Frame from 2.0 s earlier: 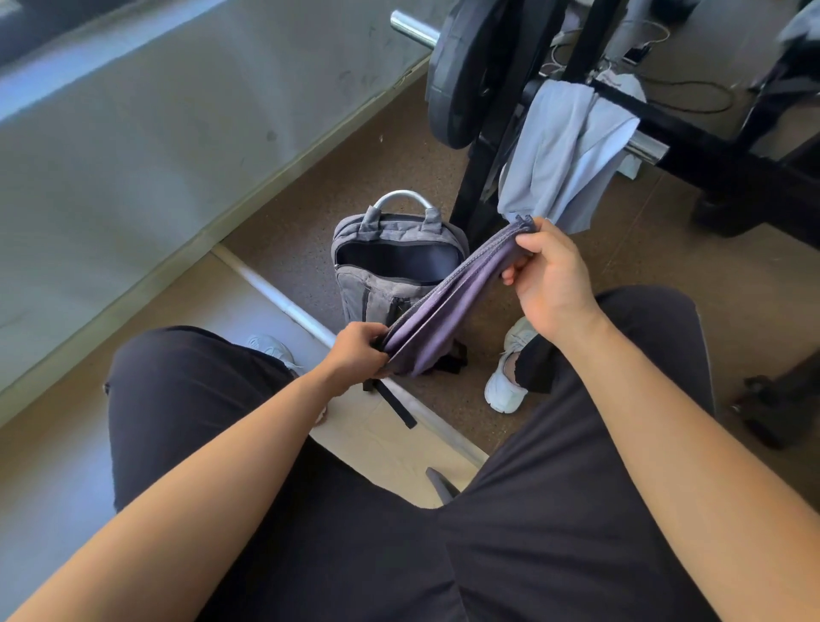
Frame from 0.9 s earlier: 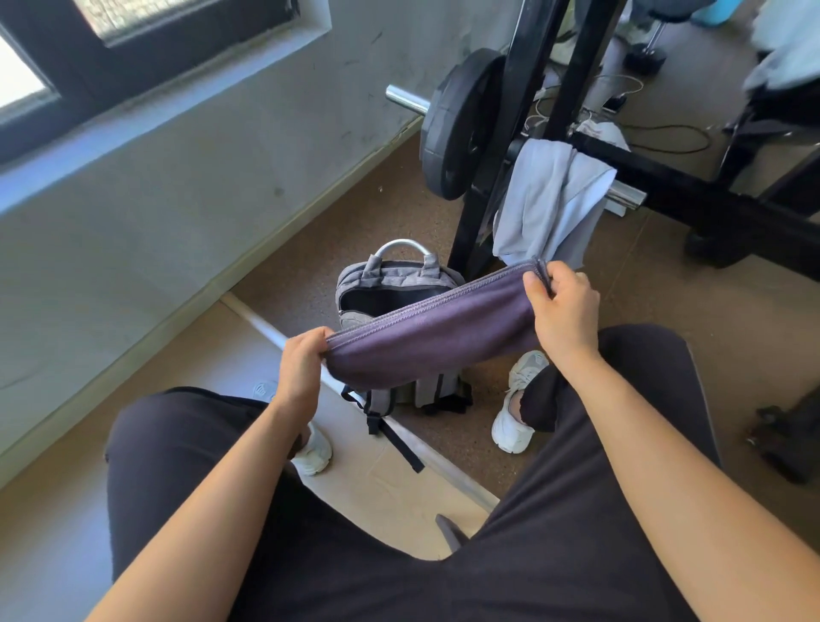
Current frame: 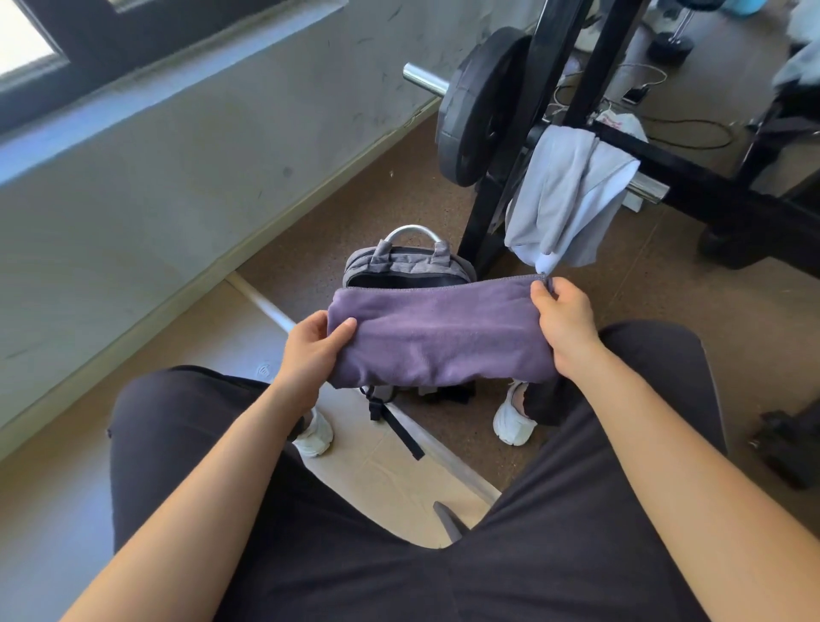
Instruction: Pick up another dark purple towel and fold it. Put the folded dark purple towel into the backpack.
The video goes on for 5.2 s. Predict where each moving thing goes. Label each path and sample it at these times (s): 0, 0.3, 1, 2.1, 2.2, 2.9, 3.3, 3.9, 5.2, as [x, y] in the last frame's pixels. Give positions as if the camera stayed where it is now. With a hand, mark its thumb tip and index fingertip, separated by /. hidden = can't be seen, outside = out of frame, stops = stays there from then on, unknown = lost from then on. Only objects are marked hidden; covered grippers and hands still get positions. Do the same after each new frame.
dark purple towel: [442, 333] [434, 343] [436, 360] [409, 352] [408, 362] [421, 335] [417, 328] [416, 358] [462, 293]
left hand: [354, 320]/[352, 329] [356, 310]/[352, 327] [414, 360]/[444, 333] [387, 329]/[395, 319] [390, 334]/[401, 325] [388, 346]/[389, 316] [373, 339]/[379, 315] [395, 350]/[385, 329] [381, 306]/[384, 286]
right hand: [538, 280]/[530, 285] [508, 288]/[502, 303] [426, 319]/[429, 316] [438, 349]/[424, 330] [430, 365]/[420, 335] [447, 331]/[441, 305] [459, 327]/[441, 291] [439, 351]/[453, 348] [473, 308]/[479, 304]

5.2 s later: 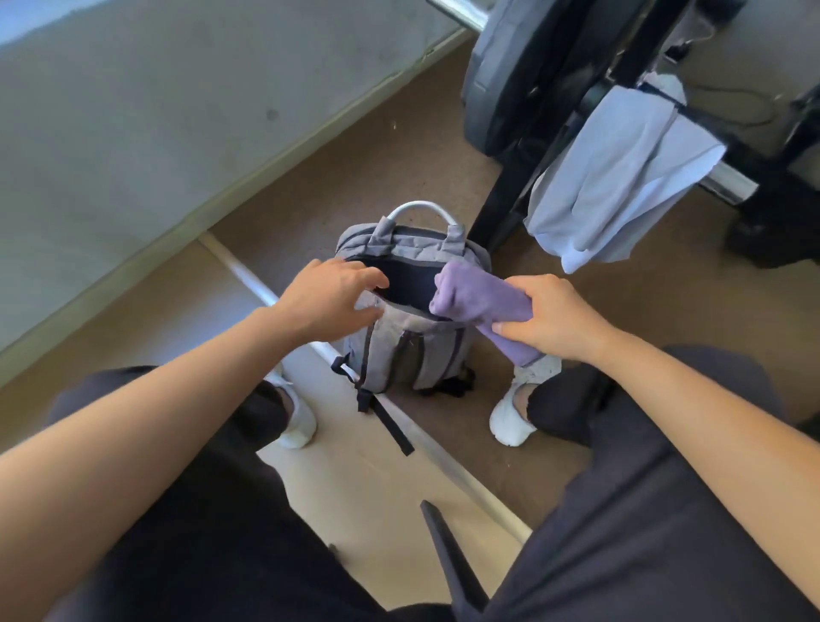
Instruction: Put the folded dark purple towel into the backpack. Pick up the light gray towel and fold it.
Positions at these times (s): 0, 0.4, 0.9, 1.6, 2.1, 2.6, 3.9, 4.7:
dark purple towel: [484, 303] [434, 241] [415, 306] hidden hidden hidden hidden hidden
light gray towel: [609, 173] [609, 173] [609, 173] [609, 173] [609, 173] [609, 173] [610, 161] [530, 207]
pale lavender-white towel: [666, 186] [666, 186] [666, 186] [666, 186] [666, 186] [666, 186] [653, 201] [678, 173]
gray backpack: [410, 308] [401, 273] [392, 258] [402, 278] [404, 292] [409, 288] [509, 422] [509, 422]
left hand: [380, 307]/[385, 280] [388, 311]/[401, 271] [403, 327]/[401, 247] [395, 350]/[404, 270] [388, 361]/[401, 284] [387, 324]/[395, 308] [609, 148]/[609, 159] [511, 244]/[516, 248]
right hand: [496, 323]/[505, 318] [443, 263]/[444, 248] [433, 322]/[433, 309] [417, 356]/[413, 341] [404, 355]/[401, 348] [433, 332]/[420, 327] [670, 187]/[693, 156] [662, 176]/[681, 144]

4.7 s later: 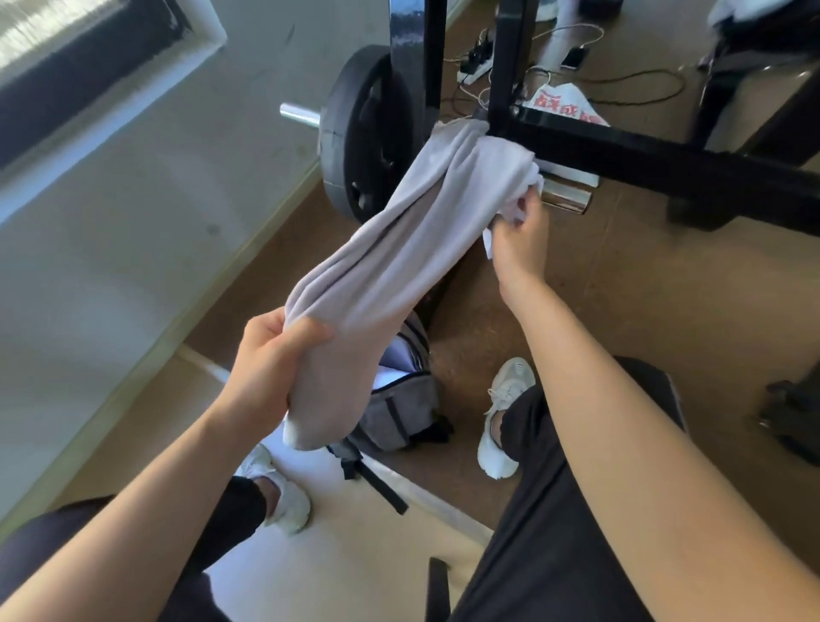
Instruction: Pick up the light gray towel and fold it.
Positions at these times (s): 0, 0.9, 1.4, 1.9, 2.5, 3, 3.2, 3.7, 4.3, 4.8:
light gray towel: [384, 276] [400, 346] [378, 385] [364, 405] [257, 504] [291, 600] [311, 578] [248, 606] [295, 557] [249, 508]
pale lavender-white towel: [515, 205] [520, 164] [524, 220] [514, 246] [500, 234] stops
left hand: [332, 332]/[342, 332] [351, 376]/[363, 382] [342, 330]/[361, 329] [333, 338]/[351, 336] [225, 455]/[284, 409] [275, 523]/[265, 524] [262, 506]/[243, 510] [266, 549]/[232, 548] [187, 472]/[201, 451] [140, 467]/[150, 459]
right hand: [497, 214]/[505, 182] [494, 138]/[538, 111] [505, 181]/[537, 161] [480, 258]/[494, 207] [324, 429]/[331, 418] [338, 532]/[343, 520] [342, 528]/[360, 531] [366, 494]/[374, 491] [396, 488]/[406, 495] [361, 454]/[396, 473]

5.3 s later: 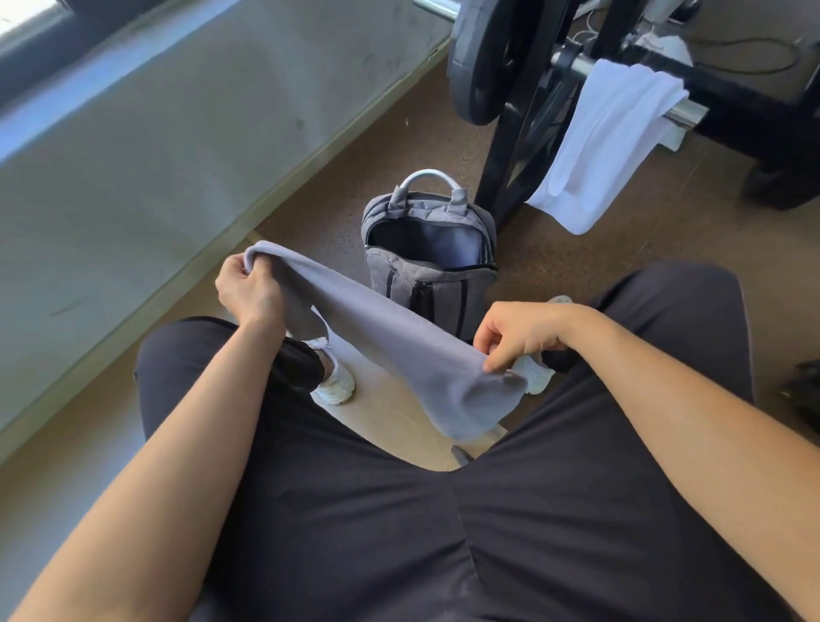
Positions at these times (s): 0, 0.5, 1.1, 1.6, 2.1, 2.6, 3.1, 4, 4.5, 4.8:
light gray towel: [384, 333] [376, 315] [425, 330] [417, 345] [432, 346] [430, 336] [454, 304] [475, 289] [485, 298] [466, 295]
left hand: [257, 263]/[262, 270] [252, 259]/[249, 274] [411, 297]/[413, 289] [419, 291]/[408, 296] [422, 308]/[427, 285] [422, 296]/[428, 280] [421, 301]/[432, 293] [457, 316]/[452, 312] [455, 299]/[442, 304] [415, 286]/[412, 287]
right hand: [484, 368]/[483, 372] [478, 332]/[477, 333] [457, 288]/[455, 283] [430, 303]/[426, 292] [429, 312]/[421, 288] [435, 288]/[438, 287] [455, 252]/[459, 257] [487, 228]/[488, 236] [502, 224]/[505, 227] [506, 261]/[502, 255]

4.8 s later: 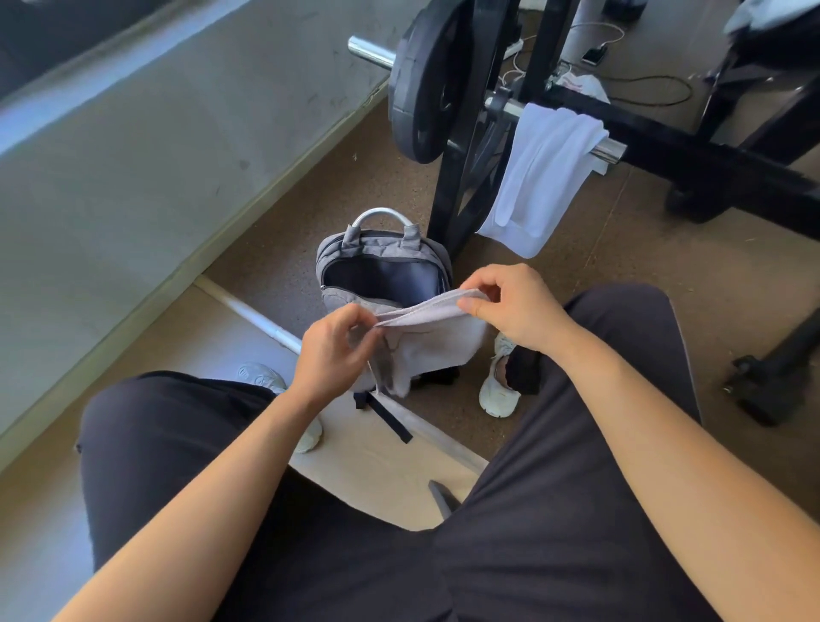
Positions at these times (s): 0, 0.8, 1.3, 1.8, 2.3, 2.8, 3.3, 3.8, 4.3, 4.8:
light gray towel: [427, 336] [457, 302] [457, 298] [400, 316] [389, 322] [370, 332] [388, 359] [376, 324] [392, 365] [382, 357]
left hand: [375, 331]/[371, 332] [428, 365]/[431, 356] [366, 342]/[367, 353] [309, 298]/[307, 296] [281, 293]/[283, 296] [265, 290]/[268, 294] [328, 302]/[326, 315] [276, 300]/[278, 316] [382, 318]/[374, 328] [393, 330]/[386, 325]
right hand: [462, 300]/[458, 294] [475, 210]/[472, 216] [531, 203]/[528, 210] [512, 256]/[508, 259] [496, 265]/[492, 270] [484, 269]/[480, 271] [443, 288]/[448, 293] [472, 285]/[473, 288] [401, 310]/[407, 313] [398, 316]/[396, 283]

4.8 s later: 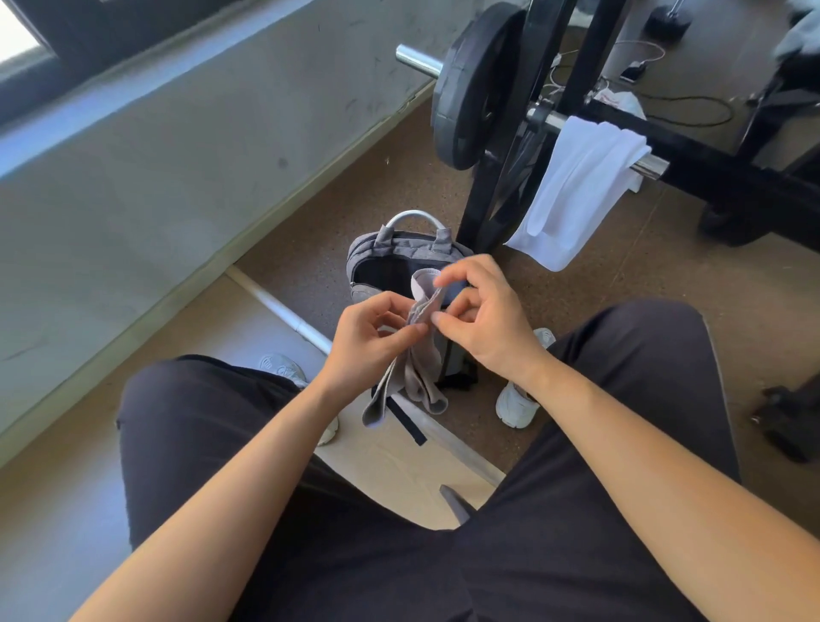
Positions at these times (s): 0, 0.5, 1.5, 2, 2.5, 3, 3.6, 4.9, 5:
light gray towel: [415, 353] [440, 353] [467, 299] [439, 332] [435, 324] [436, 323] [429, 329] [412, 311] [415, 314]
left hand: [427, 327]/[421, 321] [422, 347]/[425, 328] [372, 341]/[367, 336] [334, 301]/[367, 312] [347, 310]/[348, 324] [356, 295]/[352, 316] [419, 333]/[427, 315] [397, 320]/[392, 289] [396, 325]/[391, 291]
right hand: [434, 314]/[434, 281] [450, 306]/[447, 299] [551, 231]/[551, 238] [531, 257]/[530, 280] [506, 285]/[506, 287] [508, 274]/[505, 283] [421, 294]/[427, 300] [437, 319]/[432, 302] [443, 312]/[433, 299]

